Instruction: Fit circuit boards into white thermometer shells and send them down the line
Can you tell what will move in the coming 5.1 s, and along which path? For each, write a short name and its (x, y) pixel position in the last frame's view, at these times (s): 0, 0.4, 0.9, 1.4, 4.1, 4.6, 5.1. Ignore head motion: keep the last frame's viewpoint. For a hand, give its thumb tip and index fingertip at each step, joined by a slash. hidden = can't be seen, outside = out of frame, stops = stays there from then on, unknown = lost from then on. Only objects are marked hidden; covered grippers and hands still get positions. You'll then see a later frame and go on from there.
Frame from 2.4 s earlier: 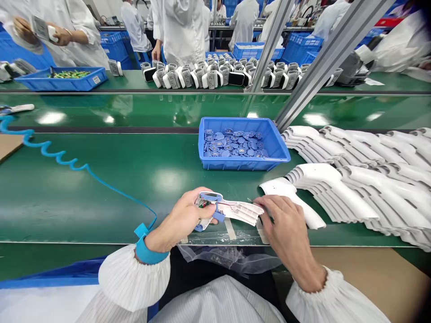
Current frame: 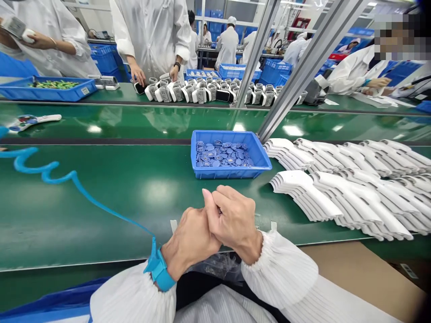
thermometer body with circuit board: hidden (212, 222) (204, 212) (202, 221) hidden (220, 210) (231, 213)
white thermometer shell half: hidden (210, 220) (204, 209) (203, 219) hidden (220, 210) (230, 212)
left hand: (216, 229)/(220, 230) (213, 222)/(220, 214) (209, 214)/(209, 210) (206, 220)/(207, 217) unknown
right hand: (208, 192)/(216, 216) (208, 181)/(219, 209) (200, 173)/(211, 201) (197, 182)/(206, 209) unknown

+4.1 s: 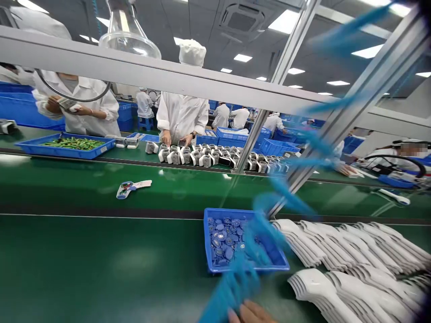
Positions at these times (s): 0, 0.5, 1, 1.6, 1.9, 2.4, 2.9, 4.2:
thermometer body with circuit board: hidden outside outside outside outside (204, 322) outside (254, 317)
white thermometer shell half: hidden outside outside outside outside outside outside (254, 317)

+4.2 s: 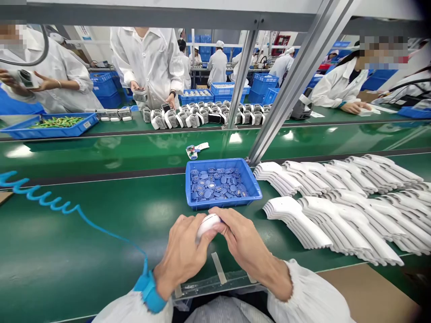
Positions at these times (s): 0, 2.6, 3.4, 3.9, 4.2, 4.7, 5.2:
thermometer body with circuit board: (207, 226) (214, 174) stops
thermometer body with circuit board: (197, 150) (214, 139) (200, 249) (209, 234) (206, 237) (200, 233) (205, 236)
white thermometer shell half: (207, 226) (214, 174) stops
white thermometer shell half: (300, 214) (300, 214) (300, 214) (300, 214) (300, 214) (300, 214) (283, 215)
left hand: (213, 226)/(214, 222) (163, 180)/(161, 184) (203, 247)/(205, 240) (212, 237)/(205, 231) (207, 240)/(205, 239) (195, 228)/(197, 227) (191, 220)/(204, 226)
right hand: (218, 221)/(208, 211) (216, 146)/(222, 146) (210, 241)/(208, 250) (228, 227)/(223, 225) (213, 222)/(213, 231) (262, 230)/(269, 218) (294, 216)/(300, 215)

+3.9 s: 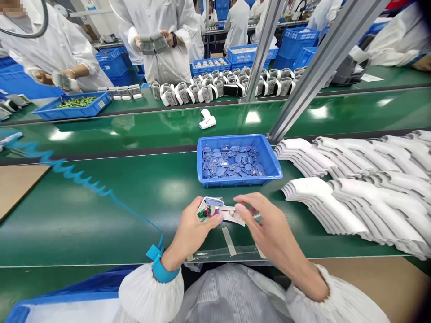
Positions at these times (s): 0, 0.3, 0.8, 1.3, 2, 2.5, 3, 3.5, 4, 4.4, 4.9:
thermometer body with circuit board: (220, 211) (216, 213) (210, 209) (215, 212) (211, 209) (206, 219) (199, 229) (189, 240) (188, 237) (187, 234) (183, 226)
white thermometer shell half: (329, 196) (329, 196) (329, 196) (326, 193) (217, 214) (210, 223) (207, 228) (203, 233) (204, 227) (205, 222) (188, 227)
left hand: (223, 214)/(216, 208) (217, 216)/(215, 215) (205, 205)/(207, 204) (201, 196)/(214, 203) (218, 212)/(216, 208) (222, 226)/(227, 223) (216, 230)/(218, 227) (215, 228)/(214, 224) (212, 232)/(214, 233) (221, 226)/(214, 220) (190, 231)/(186, 224)
right hand: (240, 206)/(235, 203) (224, 199)/(224, 208) (280, 211)/(288, 200) (323, 199)/(328, 200) (223, 217)/(223, 205) (199, 196)/(213, 212) (197, 197)/(208, 221) (198, 190)/(209, 214) (191, 201)/(203, 223) (204, 190)/(210, 207) (221, 175)/(222, 183)

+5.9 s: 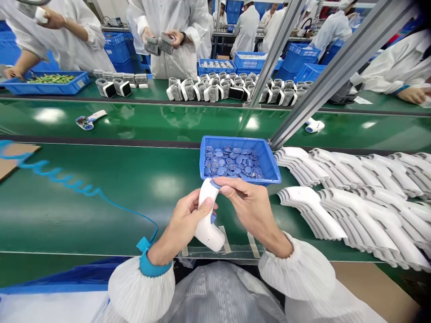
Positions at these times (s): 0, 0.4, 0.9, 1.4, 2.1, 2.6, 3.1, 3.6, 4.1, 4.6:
thermometer body with circuit board: (208, 215) (211, 200) (220, 226) (217, 239) (207, 224) (154, 148) (187, 108) stops
thermometer body with circuit board: (91, 119) (91, 119) (91, 119) (91, 119) (91, 119) (91, 119) (151, 108) (168, 106) (213, 206) (221, 208)
white thermometer shell half: (207, 215) (211, 200) (220, 228) (217, 241) (206, 226) (154, 148) (187, 108) stops
left hand: (214, 197)/(216, 198) (216, 202)/(217, 193) (204, 199)/(198, 221) (201, 205)/(197, 219) (191, 188)/(185, 205) (138, 139)/(133, 153) (156, 119)/(151, 119) (165, 134)/(161, 137) (212, 203)/(210, 197) (204, 205)/(208, 198)
right hand: (220, 186)/(213, 183) (222, 195)/(213, 184) (219, 227)/(214, 228) (214, 232)/(208, 227) (195, 227)/(194, 227) (256, 213)/(251, 213) unknown

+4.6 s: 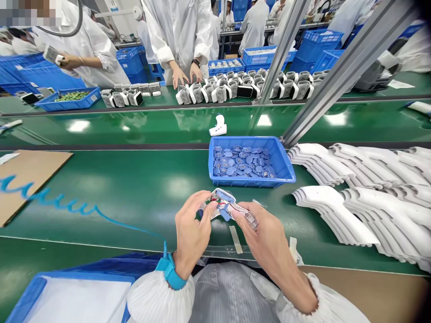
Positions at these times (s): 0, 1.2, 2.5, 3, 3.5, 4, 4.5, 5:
thermometer body with circuit board: (226, 205) (210, 203) (228, 218) (238, 229) (246, 239) (203, 208) (201, 197) (220, 204)
white thermometer shell half: (338, 205) (338, 205) (232, 223) (239, 231) (245, 239) (205, 212) (202, 199) (216, 205)
small blue oval cap: hidden hidden hidden hidden hidden hidden (232, 169) (230, 193)
left hand: (213, 204)/(216, 198) (208, 200)/(211, 199) (233, 225)/(232, 212) (245, 250)/(248, 253) (258, 246)/(253, 239) (200, 216)/(201, 201) (209, 193)/(208, 196) (221, 203)/(220, 204)
right hand: (234, 209)/(234, 211) (261, 204)/(263, 207) (235, 219)/(231, 209) (238, 207)/(248, 235) (247, 204)/(251, 227) (247, 166)/(243, 163) (234, 171)/(226, 171) (235, 190)/(222, 186)

